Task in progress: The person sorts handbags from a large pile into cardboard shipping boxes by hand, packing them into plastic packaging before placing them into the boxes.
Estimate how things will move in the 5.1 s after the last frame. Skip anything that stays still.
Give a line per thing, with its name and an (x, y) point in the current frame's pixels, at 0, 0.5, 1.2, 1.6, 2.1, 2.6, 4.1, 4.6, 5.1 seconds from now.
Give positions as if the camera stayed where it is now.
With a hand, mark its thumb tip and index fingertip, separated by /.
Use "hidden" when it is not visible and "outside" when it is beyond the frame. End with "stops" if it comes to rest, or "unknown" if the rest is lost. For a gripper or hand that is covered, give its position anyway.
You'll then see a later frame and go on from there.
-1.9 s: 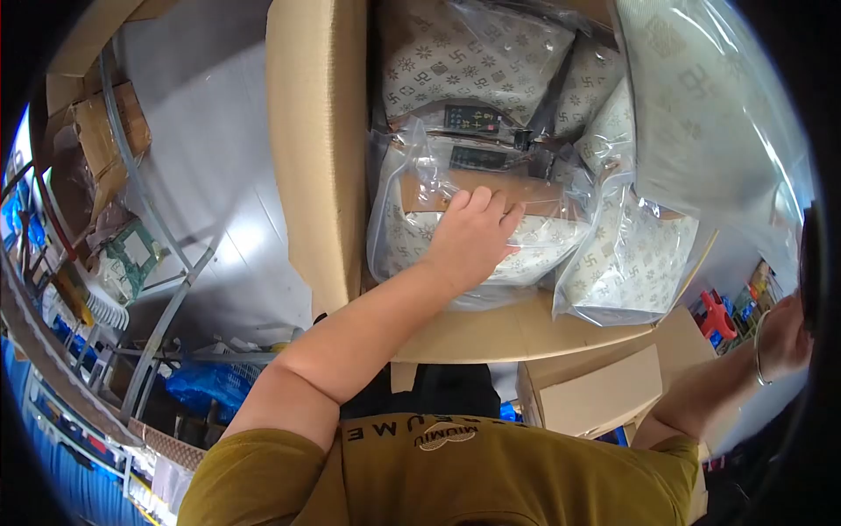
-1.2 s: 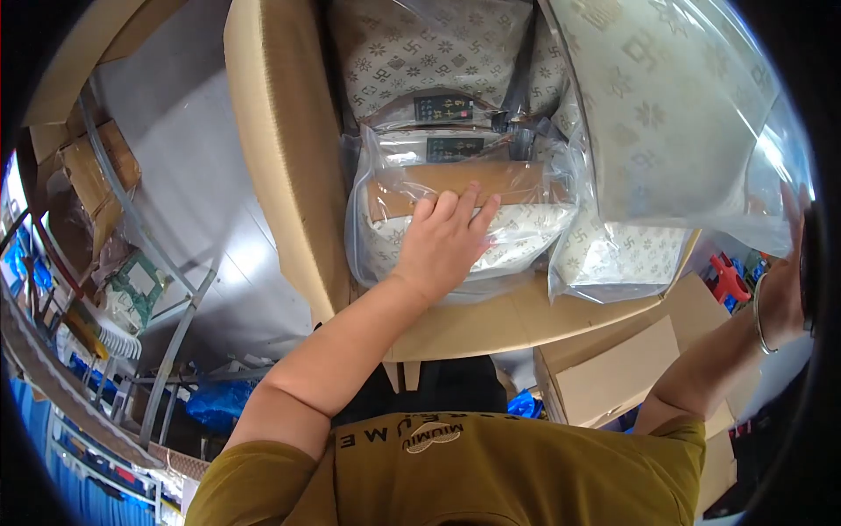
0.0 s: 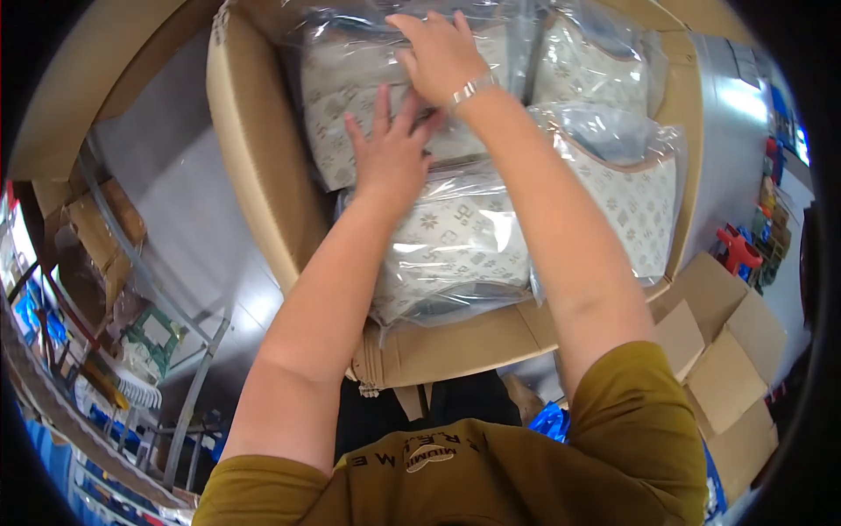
cream patterned handbag in plastic: (394, 105) (447, 98) (447, 98) (431, 106) (389, 89) (421, 136) (441, 145) (520, 277) (504, 189)
cream patterned handbag in plastic: (618, 204) (590, 212) (629, 231) (624, 216) (613, 168) stops
cream patterned handbag in plastic: (389, 80) (389, 80) (389, 80) (389, 80) (389, 80) (426, 67) (426, 105) (419, 108) (419, 85)
left hand: (429, 154)/(441, 113) (436, 142)/(456, 103) (411, 162)/(424, 115) (365, 88)/(368, 69) (335, 188)/(371, 161) (428, 25)/(405, 5) (393, 51)/(384, 49) (390, 30)/(380, 36) (399, 22)/(384, 32)
right hand: (404, 49)/(395, 20) (656, 227)/(683, 224) (698, 272)/(696, 261) (676, 185)/(698, 162) (480, 152)/(445, 41) (484, 193)/(454, 168) (576, 182)/(533, 153) (589, 338)/(578, 327) (658, 239)/(630, 215)

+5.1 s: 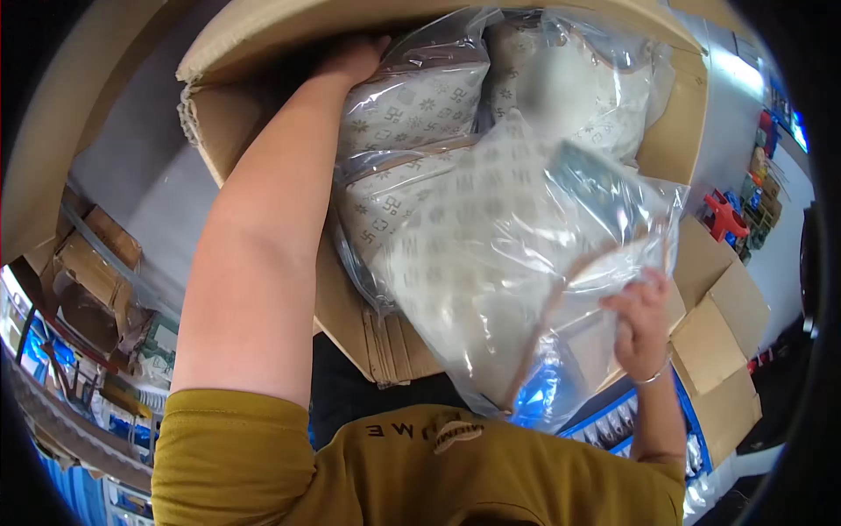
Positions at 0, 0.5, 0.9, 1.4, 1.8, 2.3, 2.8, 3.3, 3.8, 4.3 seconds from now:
cream patterned handbag in plastic: (506, 263) (409, 121) (456, 125) (416, 135) (415, 140) (419, 153) (426, 153) (436, 139) stops
cream patterned handbag in plastic: (414, 103) (387, 92) (344, 77) (383, 63) (410, 55) (438, 48) (420, 52) (378, 105) (343, 127) (350, 154)
left hand: (391, 38)/(373, 42) (203, 99)/(262, 17) (477, 124)/(517, 87) (437, 195)/(467, 152) (417, 157)/(438, 117) (416, 70)/(392, 33) (414, 80)/(389, 25) (425, 147)/(428, 116) (434, 181)/(431, 152) (453, 230)/(446, 190)
right hand: (625, 321)/(607, 303) (534, 132)/(532, 113) (452, 198)/(478, 167) (466, 284)/(501, 241) (484, 128)/(493, 84) (431, 128)/(440, 121) (436, 150)/(443, 146) (473, 131)/(466, 119) (370, 61)/(366, 48) (358, 104)/(355, 96)

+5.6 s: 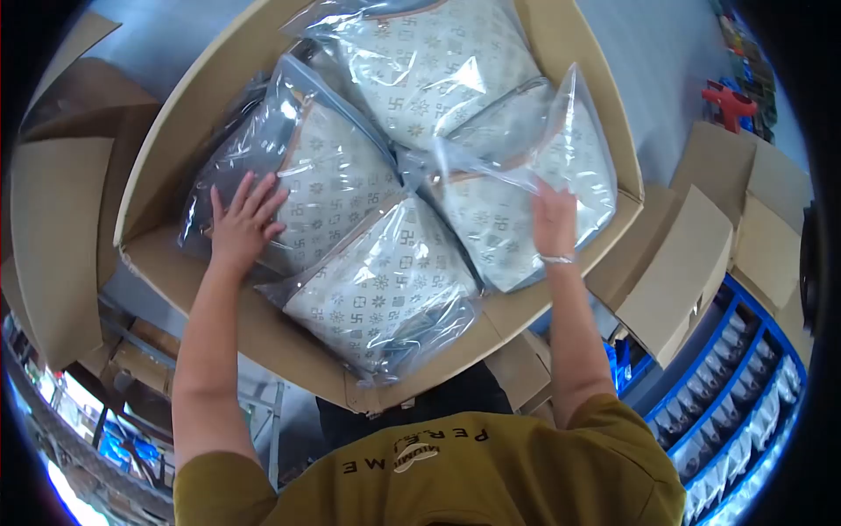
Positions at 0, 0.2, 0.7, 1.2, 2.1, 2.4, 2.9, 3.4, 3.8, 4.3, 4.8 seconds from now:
cream patterned handbag in plastic: (526, 204) (556, 216) (247, 226) (324, 188) (298, 189) stops
large cardboard shipping box: (394, 184) (394, 184) (394, 184) (394, 184) (394, 184) (394, 184) (379, 186) (354, 216) (396, 269) (396, 193) (400, 184)
left hand: (275, 225)/(284, 189) (267, 226)/(275, 185) (142, 215)/(148, 194) (257, 224)/(249, 176) (262, 301)/(225, 277) (255, 354)/(270, 346) (279, 348)/(298, 341) (257, 455)/(259, 440) (405, 515)/(379, 487) (341, 386)/(284, 395) (348, 376)/(303, 373)
right hand: (531, 199)/(538, 176) (609, 231)/(603, 223) (223, 245)/(238, 156) (334, 308)/(334, 236) (547, 283)/(557, 254) (552, 286)/(579, 267) (512, 304)/(508, 297) (509, 317)/(487, 305) (470, 331)/(448, 328) (637, 262)/(634, 252) (633, 159)/(617, 161)

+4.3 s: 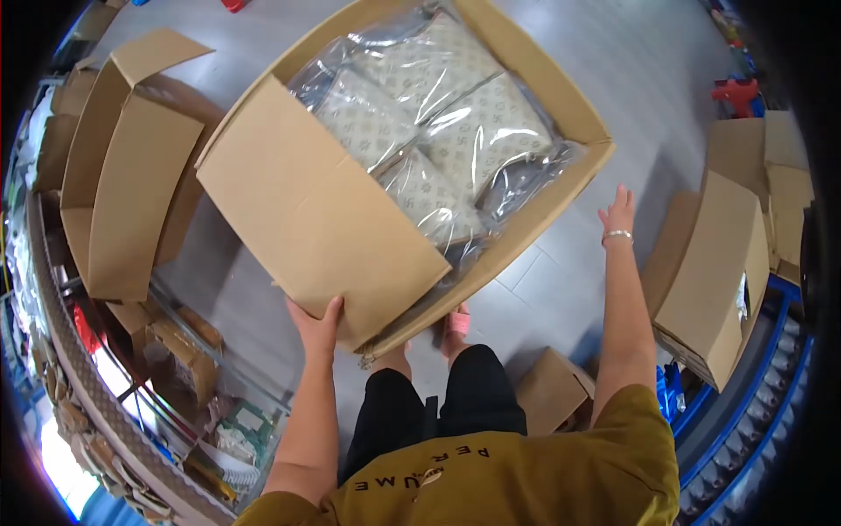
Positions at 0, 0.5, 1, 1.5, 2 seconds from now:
left hand: (333, 300)/(281, 293) (341, 287)/(306, 289) (342, 287)/(312, 291) (340, 295)/(305, 295) (335, 290)/(312, 284)
right hand: (623, 185)/(626, 191) (605, 116)/(595, 125) (644, 141)/(627, 124) (544, 246)/(538, 263) (423, 305)/(408, 311)

